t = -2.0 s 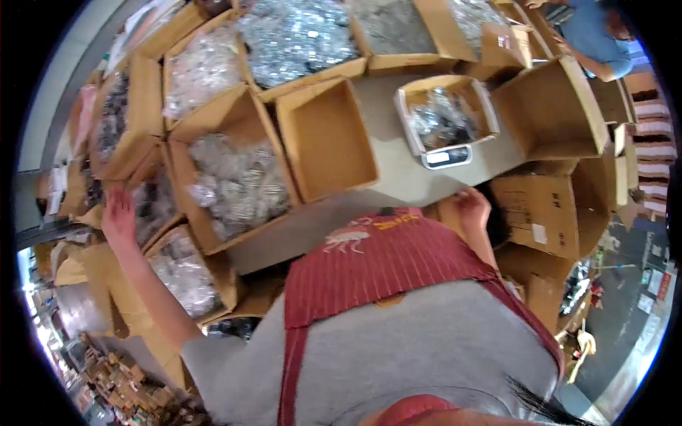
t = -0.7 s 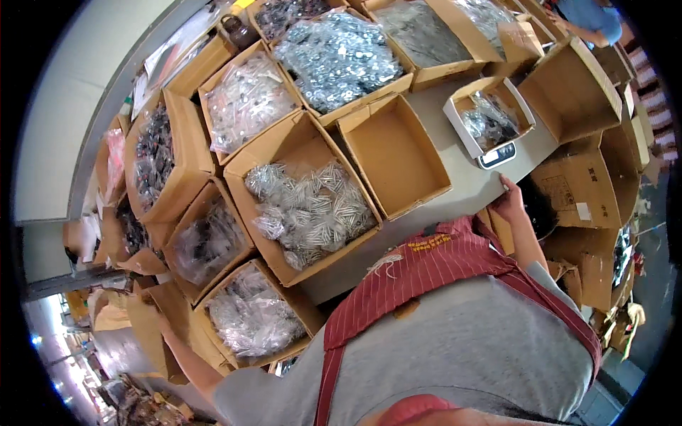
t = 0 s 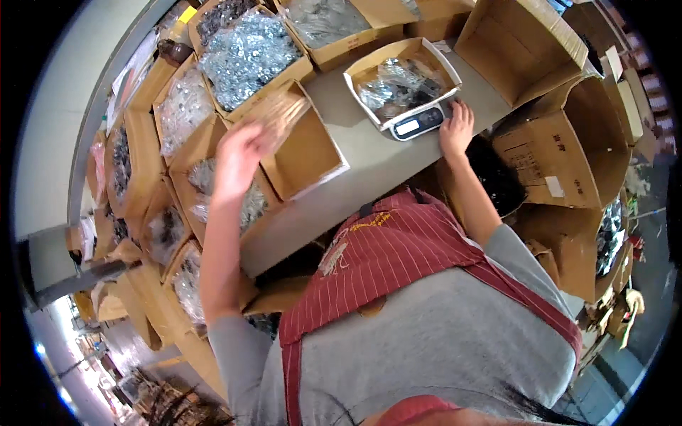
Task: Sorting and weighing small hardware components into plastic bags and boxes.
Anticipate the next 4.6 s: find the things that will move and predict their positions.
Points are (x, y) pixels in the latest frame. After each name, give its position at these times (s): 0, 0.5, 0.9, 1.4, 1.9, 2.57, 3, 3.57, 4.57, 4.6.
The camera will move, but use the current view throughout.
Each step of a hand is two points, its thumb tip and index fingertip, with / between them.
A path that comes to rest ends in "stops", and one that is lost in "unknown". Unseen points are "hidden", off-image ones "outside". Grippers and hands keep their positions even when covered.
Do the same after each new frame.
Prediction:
bag of black plastic parts: hidden hidden hidden hidden hidden hidden (225, 369) (253, 403) (528, 258) (529, 255)
small bag of black fittings: hidden hidden hidden hidden hidden hidden hidden (294, 347) (535, 265) (537, 263)
left hand: (253, 126)/(261, 116) (320, 213)/(322, 199) (326, 389)/(318, 379) (302, 419)/(295, 413) (242, 384)/(240, 380) (251, 349)/(242, 350) (224, 376)/(224, 365) (256, 414)/(244, 386) (505, 283)/(520, 248) (505, 283)/(522, 245)
right hand: (450, 119)/(455, 103) (436, 115)/(434, 101) (447, 131)/(436, 128) (272, 318)/(263, 317) (307, 289)/(294, 286) (311, 286)/(296, 284) (305, 287)/(296, 282) (303, 346)/(296, 337) (550, 273)/(534, 239) (554, 267)/(535, 234)

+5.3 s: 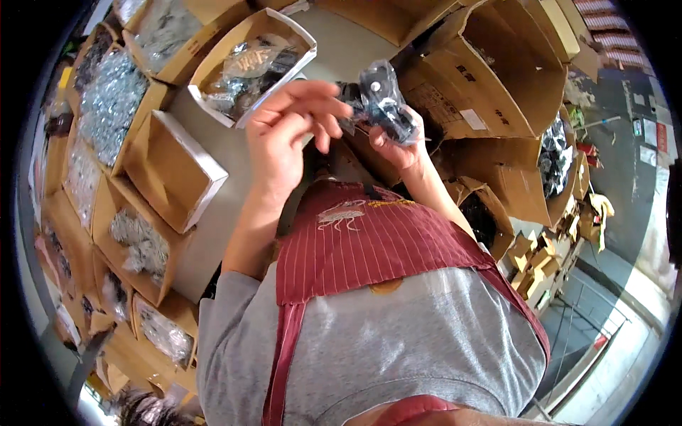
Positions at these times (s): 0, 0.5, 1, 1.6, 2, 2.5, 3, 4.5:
bag of black plastic parts: (384, 98) (354, 110) (364, 75) (358, 70) (363, 67) (402, 71) (488, 160) (488, 197)
small bag of black fittings: (356, 101) (375, 103) (376, 93) (372, 82) (374, 81) (400, 57) hidden hidden
bag of metal brackets: hidden hidden hidden hidden hidden (522, 63) (501, 182) (492, 227)
left hand: (305, 116)/(330, 86) (376, 86)/(366, 66) (379, 76)/(372, 60) (372, 76)/(360, 58) (371, 73)/(362, 53) (402, 61)/(411, 55) (494, 147)/(499, 156) (491, 173)/(500, 181)
right hand: (398, 105)/(373, 94) (379, 121)/(378, 83) (507, 60)/(501, 58) (466, 94)/(463, 88) (473, 89)/(473, 83) (537, 74)/(532, 68) (537, 157)/(540, 146) (442, 211)/(445, 212)

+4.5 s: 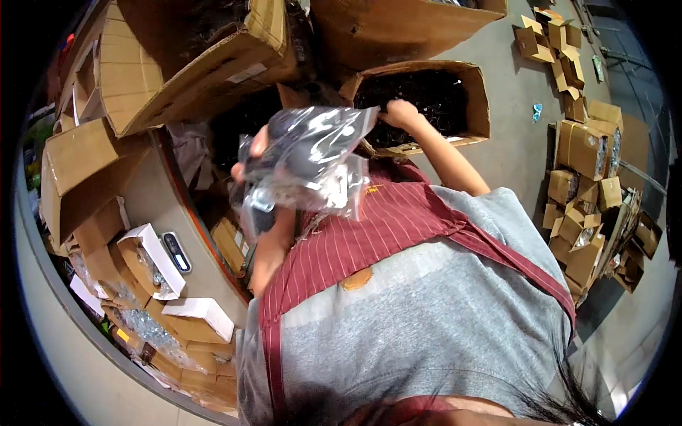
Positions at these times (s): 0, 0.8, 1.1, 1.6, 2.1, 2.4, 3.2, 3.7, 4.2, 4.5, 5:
bag of black plastic parts: (259, 202) hidden hidden hidden (250, 306) (253, 316) (231, 325) (235, 328) (255, 335) (268, 336) (281, 338)
bag of metal brackets: (325, 197) (295, 275) (287, 298) (278, 299) (270, 300) (266, 301) (241, 318) (243, 319) (267, 319) (281, 318) (296, 315)
zip bag of round black caps: (314, 144) (258, 275) (254, 276) (259, 277) (283, 259) (284, 263) (259, 280) (260, 280) (271, 274) (280, 271) (285, 270)
bunch of black hex keys: hidden (434, 105) (442, 76) (382, 104) (343, 118) hidden hidden hidden hidden hidden hidden
left hand: (233, 180)/(256, 158) (208, 289)/(211, 287) (208, 297)/(204, 297) (208, 297)/(206, 299) (221, 291)/(219, 293) (223, 291)/(222, 294) (217, 312)/(217, 315) (219, 319)/(220, 322) (233, 329)/(235, 333) (243, 333)/(246, 337) (256, 337)/(259, 341)
right hand: (382, 119)/(390, 114) (430, 111)/(431, 109) (438, 81)/(428, 84) (381, 89)/(381, 105) (347, 104)/(347, 129) (324, 146)/(334, 163) (253, 110)/(248, 106) (264, 109)/(261, 110) (255, 113)/(251, 109) stops

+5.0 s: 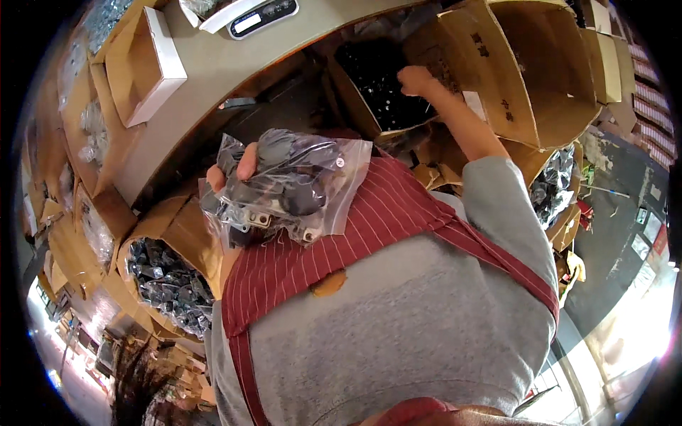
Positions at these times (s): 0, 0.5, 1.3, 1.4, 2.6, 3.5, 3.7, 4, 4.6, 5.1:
white-sided cardboard weighing tray: (218, 11) (218, 11) (218, 11) (218, 11) (218, 11) (218, 11) (218, 11) (218, 11) outside hidden
bag of black plastic parts: (224, 218) (231, 230) (167, 166) (148, 165) hidden hidden hidden hidden hidden hidden
bag of metal brackets: (279, 225) (282, 232) (208, 167) (185, 162) hidden hidden hidden hidden hidden hidden
zip bag of round black caps: (305, 179) (303, 182) (246, 125) (221, 114) hidden outside stops
bunch of black hex keys: hidden hidden (431, 63) (437, 28) outside hidden hidden hidden hidden hidden
left hand: (199, 179)/(195, 187) (203, 197)/(200, 205) (158, 139)/(153, 147) (149, 123)/(144, 131) unknown
right hand: (406, 88)/(404, 82) (405, 90)/(400, 85) (436, 79)/(430, 75) (451, 63)/(443, 58) outside outside unknown

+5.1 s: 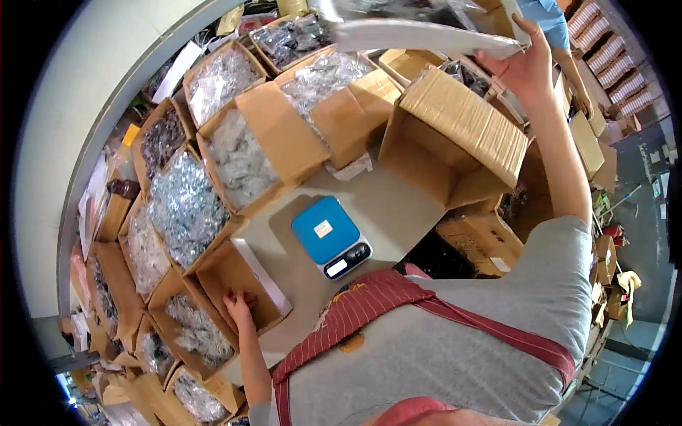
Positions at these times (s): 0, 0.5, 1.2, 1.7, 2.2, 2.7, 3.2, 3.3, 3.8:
white-sided cardboard weighing tray: (426, 23) (413, 54) (433, 2) (315, 223) (306, 230) stops
left hand: (238, 290)/(229, 287) (238, 301)/(226, 295) (236, 294)/(229, 294) (214, 310)/(215, 300) (162, 377)/(158, 371) (115, 333)/(112, 331) (120, 315)/(116, 311) (123, 313)/(115, 310) (109, 340)/(111, 341)
right hand: (519, 23)/(490, 17) (430, 51)/(438, 35) (472, 8)/(471, 3) (372, 188)/(368, 187) (367, 185)/(371, 170) (216, 216)/(210, 212) (227, 206)/(223, 201) (228, 206)/(225, 201) (218, 211)/(216, 206)

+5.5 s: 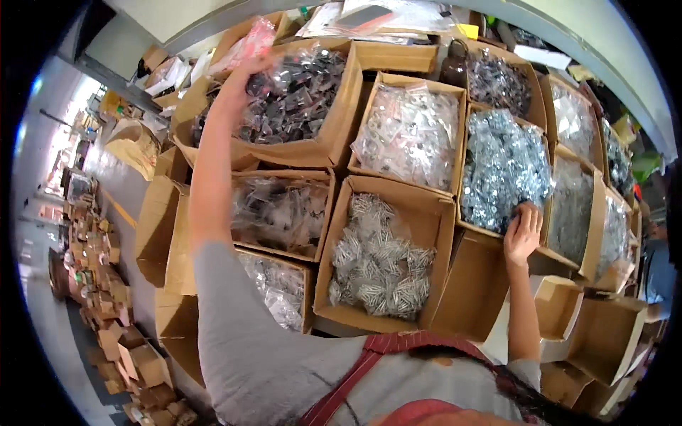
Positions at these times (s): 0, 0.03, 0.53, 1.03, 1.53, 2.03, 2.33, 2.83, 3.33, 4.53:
small zip bag of black clips: (259, 83) (261, 79) (330, 94) (402, 118) (531, 284) (550, 292) stops
small bag of dark hardware: hidden hidden hidden (398, 120) (524, 287) (523, 316) stops
small bag of silver washers: hidden hidden hidden hidden hidden hidden hidden (505, 124) hidden (521, 309)
left hand: (270, 59)/(273, 63) (265, 52)/(271, 56) (416, 123)/(406, 113) (431, 104)/(428, 100) (555, 283)/(553, 285) (458, 290)/(466, 277) (501, 232)/(496, 224) (534, 151)/(526, 144) (544, 182)/(543, 176) (612, 218)/(608, 220)
right hand: (521, 217)/(521, 208) (521, 217)/(521, 207) (517, 215)/(520, 206) (511, 214)/(515, 203) (588, 283)/(586, 274) (562, 315)/(568, 308) (563, 316)/(566, 312) stops

